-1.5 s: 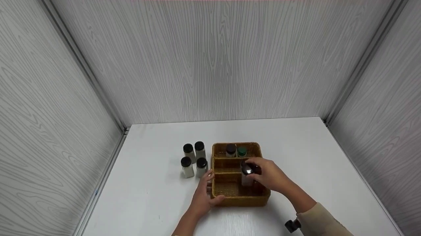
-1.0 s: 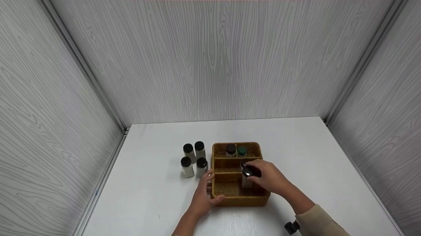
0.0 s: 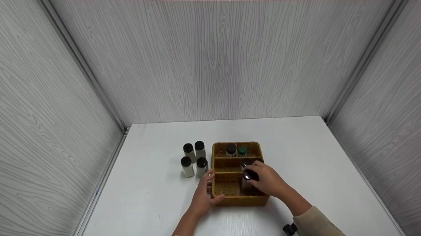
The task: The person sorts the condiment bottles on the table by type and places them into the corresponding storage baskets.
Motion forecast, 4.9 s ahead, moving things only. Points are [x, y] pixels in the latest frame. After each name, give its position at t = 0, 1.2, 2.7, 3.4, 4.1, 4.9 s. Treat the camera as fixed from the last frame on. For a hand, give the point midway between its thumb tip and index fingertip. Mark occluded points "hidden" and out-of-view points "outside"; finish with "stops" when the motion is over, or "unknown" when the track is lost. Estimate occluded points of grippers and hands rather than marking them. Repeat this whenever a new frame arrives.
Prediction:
left hand: [216, 179] [217, 180] [213, 183] [195, 170] [177, 159] [183, 154]
right hand: [242, 172] [243, 173] [255, 164] [259, 175] stops

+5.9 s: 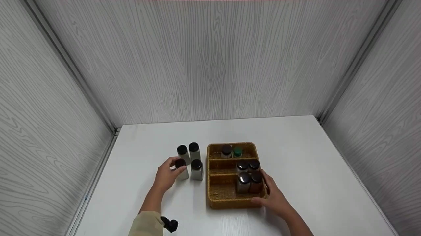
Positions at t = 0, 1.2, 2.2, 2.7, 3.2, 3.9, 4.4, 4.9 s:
black-capped jar of white seasoning: [182, 169] [182, 171] [181, 175] [185, 170] [191, 169] [204, 172] [213, 174] [219, 176]
left hand: [181, 159] [181, 161] [180, 165] [185, 160] [191, 160] [204, 163] [214, 165] [221, 167]

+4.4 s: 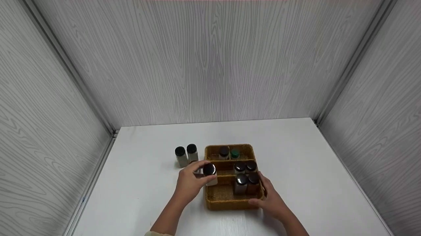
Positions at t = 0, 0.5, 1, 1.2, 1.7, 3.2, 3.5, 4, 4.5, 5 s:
black-capped jar of white seasoning: [210, 175] [217, 177] [220, 180] [222, 181] [226, 183] [228, 185] stops
left hand: [212, 166] [218, 168] [221, 171] [223, 172] [227, 173] [230, 176] [231, 176] [230, 176] [228, 175] [221, 171]

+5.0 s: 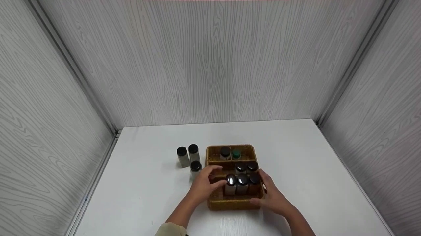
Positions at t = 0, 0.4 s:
left hand: [222, 171] [208, 163]

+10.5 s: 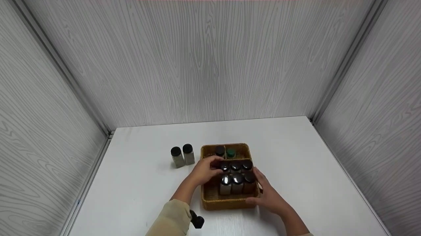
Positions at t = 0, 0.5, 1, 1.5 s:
left hand: [221, 162] [220, 162] [215, 162] [197, 152]

